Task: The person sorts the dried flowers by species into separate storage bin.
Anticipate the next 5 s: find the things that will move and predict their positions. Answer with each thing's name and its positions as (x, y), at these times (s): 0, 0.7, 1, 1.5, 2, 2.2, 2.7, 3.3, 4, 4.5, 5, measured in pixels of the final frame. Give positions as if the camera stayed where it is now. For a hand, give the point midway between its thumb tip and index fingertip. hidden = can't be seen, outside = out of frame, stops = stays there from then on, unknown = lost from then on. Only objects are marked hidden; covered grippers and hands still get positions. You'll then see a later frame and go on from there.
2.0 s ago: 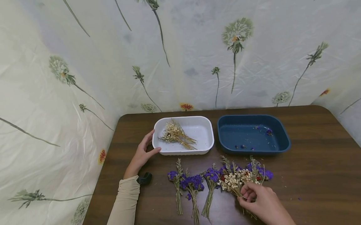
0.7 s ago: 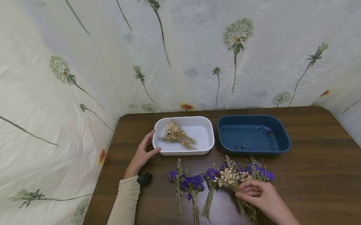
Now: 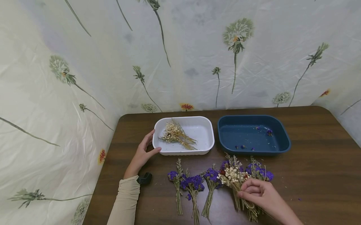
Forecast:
white dried flower bunch: (235, 182) (235, 182) (235, 181) (237, 176) (238, 174) (236, 176) (232, 178) (226, 181) (222, 185) (232, 167) (225, 158)
right hand: (245, 189) (246, 189) (247, 188) (250, 183) (250, 180) (250, 181) (245, 183) (240, 186) (236, 187) (241, 174) (234, 164)

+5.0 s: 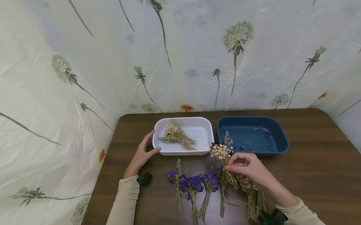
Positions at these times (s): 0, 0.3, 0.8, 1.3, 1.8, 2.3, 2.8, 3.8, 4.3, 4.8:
white dried flower bunch: (225, 158) (220, 151) (212, 139) (203, 131) (191, 131) (177, 138) (174, 142) stops
right hand: (233, 164) (229, 157) (221, 145) (213, 135) (203, 134) (190, 139) (187, 142) (188, 136) (195, 132) (206, 137)

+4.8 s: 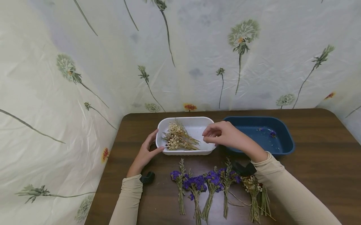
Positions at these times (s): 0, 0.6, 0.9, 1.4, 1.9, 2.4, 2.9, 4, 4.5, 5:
right hand: (210, 137) (228, 150) (237, 158) (244, 169) (252, 180) (258, 184) (257, 190) (262, 184) (261, 185) (262, 180)

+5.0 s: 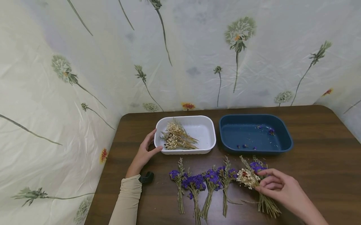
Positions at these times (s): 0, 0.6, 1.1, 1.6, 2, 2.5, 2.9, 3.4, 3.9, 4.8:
white dried flower bunch: (252, 182) (247, 177) (241, 170) (231, 163) (222, 159) (210, 149) (203, 137) (193, 125) (184, 131) (180, 133)
right hand: (261, 178) (256, 176) (250, 169) (240, 162) (231, 158) (219, 147) (212, 137) (203, 125) (194, 130) (193, 138)

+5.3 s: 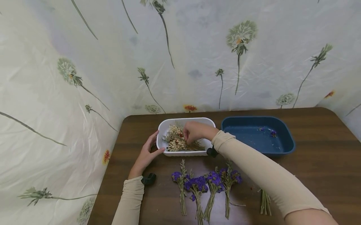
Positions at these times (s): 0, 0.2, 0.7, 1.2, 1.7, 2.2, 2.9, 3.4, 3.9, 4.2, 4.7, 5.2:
left hand: (169, 138) (169, 138) (169, 138) (167, 137) (163, 141) (162, 157) (175, 172) (182, 184) (185, 187) stops
right hand: (195, 141) (195, 141) (193, 137) (213, 118) (259, 118) (289, 132) (292, 138) (293, 138) (292, 138) (291, 138) stops

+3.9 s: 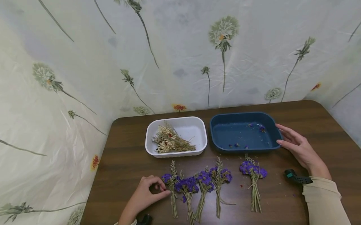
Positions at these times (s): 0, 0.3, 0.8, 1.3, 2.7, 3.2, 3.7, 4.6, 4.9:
purple dried flower bunch: (172, 186) (172, 186) (172, 186) (172, 186) (169, 182) (168, 181) (168, 180) (162, 178) (163, 178)
left hand: (175, 188) (176, 188) (177, 188) (177, 188) (175, 183) (174, 182) (173, 182) (169, 180) (169, 179)

